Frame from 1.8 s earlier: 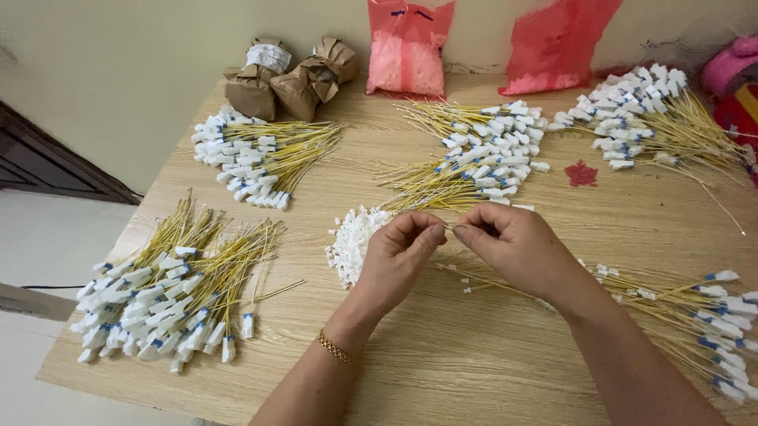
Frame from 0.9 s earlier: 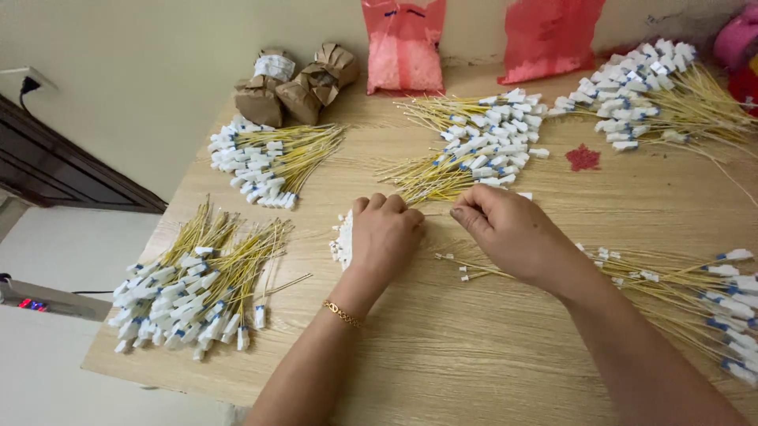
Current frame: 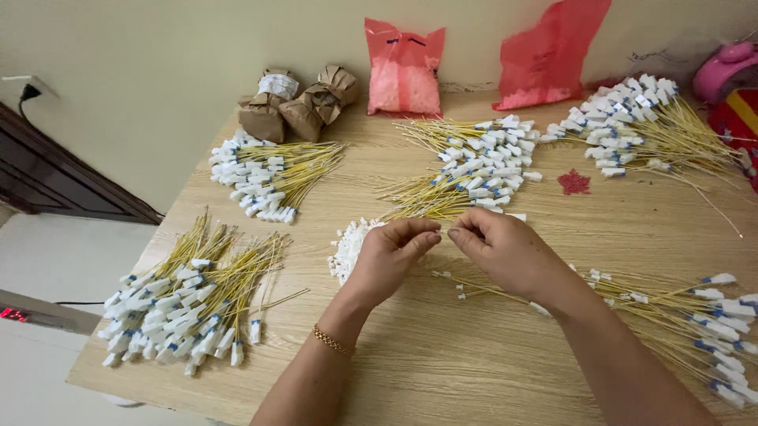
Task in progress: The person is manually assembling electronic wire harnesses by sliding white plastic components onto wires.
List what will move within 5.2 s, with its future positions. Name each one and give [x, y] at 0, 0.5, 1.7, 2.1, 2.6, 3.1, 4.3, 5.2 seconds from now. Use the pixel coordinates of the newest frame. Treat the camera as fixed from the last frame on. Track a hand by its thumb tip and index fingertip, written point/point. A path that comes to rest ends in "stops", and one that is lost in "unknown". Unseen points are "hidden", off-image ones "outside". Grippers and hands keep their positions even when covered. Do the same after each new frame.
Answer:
left hand: [432, 242]/[439, 231] [433, 236]/[435, 235] [418, 252]/[418, 237] [424, 243]/[419, 241] [439, 248]/[441, 231] [436, 244]/[440, 230] [443, 245]/[444, 233] [449, 267]/[459, 256]
right hand: [458, 238]/[457, 245] [455, 242]/[451, 245] [459, 239]/[460, 244] [460, 244]/[461, 248] [456, 249]/[462, 256] [457, 249]/[463, 254] [459, 248]/[458, 252] [514, 235]/[518, 223]

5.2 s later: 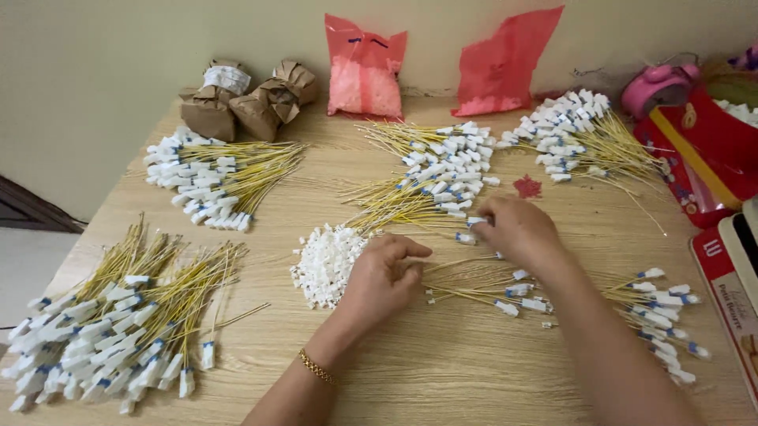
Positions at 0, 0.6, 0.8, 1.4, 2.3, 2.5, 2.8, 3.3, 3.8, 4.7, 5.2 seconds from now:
yellow wire with white and blue terminal: [429, 218] [431, 233] [434, 222] [429, 219] [428, 254] [429, 247] [439, 236] [418, 240] [419, 234] [473, 200] [493, 198]
left hand: [418, 269]/[428, 257] [405, 246]/[414, 235] [406, 239]/[407, 216] [418, 236]/[404, 201] [427, 261]/[428, 260] [421, 253]/[418, 265] [405, 244]/[407, 252] [415, 248]/[411, 242] [404, 238]/[408, 233] [469, 253]/[458, 222] [486, 268]/[477, 272]
right hand: [477, 236]/[479, 224] [465, 245]/[468, 235] [480, 224]/[481, 214] [468, 232]/[470, 215] [442, 259]/[437, 244] [449, 251]/[441, 240] [499, 230]/[495, 222] [430, 248]/[423, 245] [438, 245]/[433, 244] [479, 212]/[477, 215] [504, 208]/[500, 212]

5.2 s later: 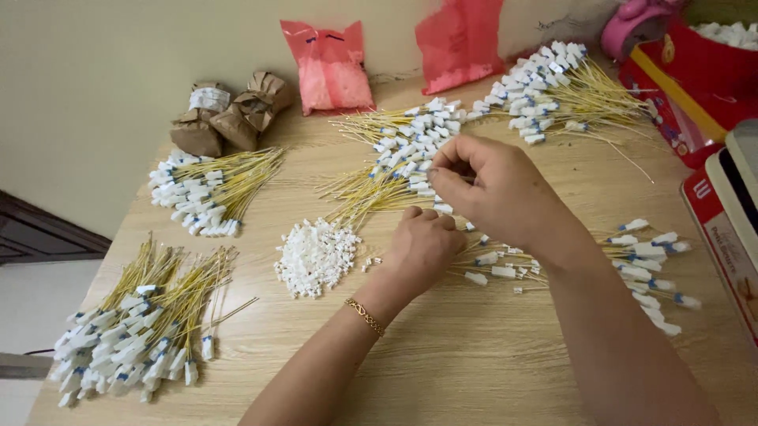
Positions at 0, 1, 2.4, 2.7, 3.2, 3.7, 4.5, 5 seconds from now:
yellow wire with white and blue terminal: [426, 173] [390, 231] [389, 230] [392, 230] [391, 231] [385, 227] [386, 235] hidden
small white plastic connector: hidden [362, 231] [374, 231] [379, 232] [383, 235] [375, 229] [383, 237] hidden
left hand: [460, 243]/[452, 248] [370, 237]/[362, 226] [368, 236]/[375, 217] [370, 237]/[375, 224] [374, 238]/[378, 226] [367, 234]/[371, 222] [378, 239]/[380, 228] [373, 237]/[376, 221]
right hand: [438, 181]/[436, 186] [406, 235]/[407, 243] [400, 236]/[402, 239] [399, 237]/[401, 240] [394, 237]/[399, 241] [391, 235]/[394, 239] [393, 244]/[394, 250] [430, 193]/[434, 188]

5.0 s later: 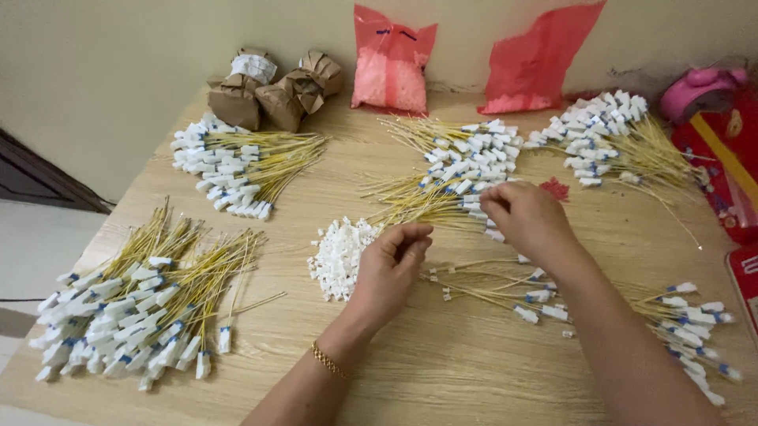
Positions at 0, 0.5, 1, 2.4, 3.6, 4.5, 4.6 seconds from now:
yellow wire with white and blue terminal: hidden hidden hidden [451, 231] [440, 243] [439, 257] [441, 256]
left hand: [426, 246]/[432, 230] [423, 242]/[429, 227] [426, 247]/[434, 234] [427, 242]/[423, 255] [429, 244]/[431, 239] [424, 261]/[422, 248] [430, 262]/[425, 251]
right hand: [484, 211]/[487, 207] [482, 192]/[480, 185] [489, 178]/[487, 173] [474, 240]/[477, 220] [454, 251]/[451, 248] [454, 264]/[453, 272] [453, 265]/[453, 274]

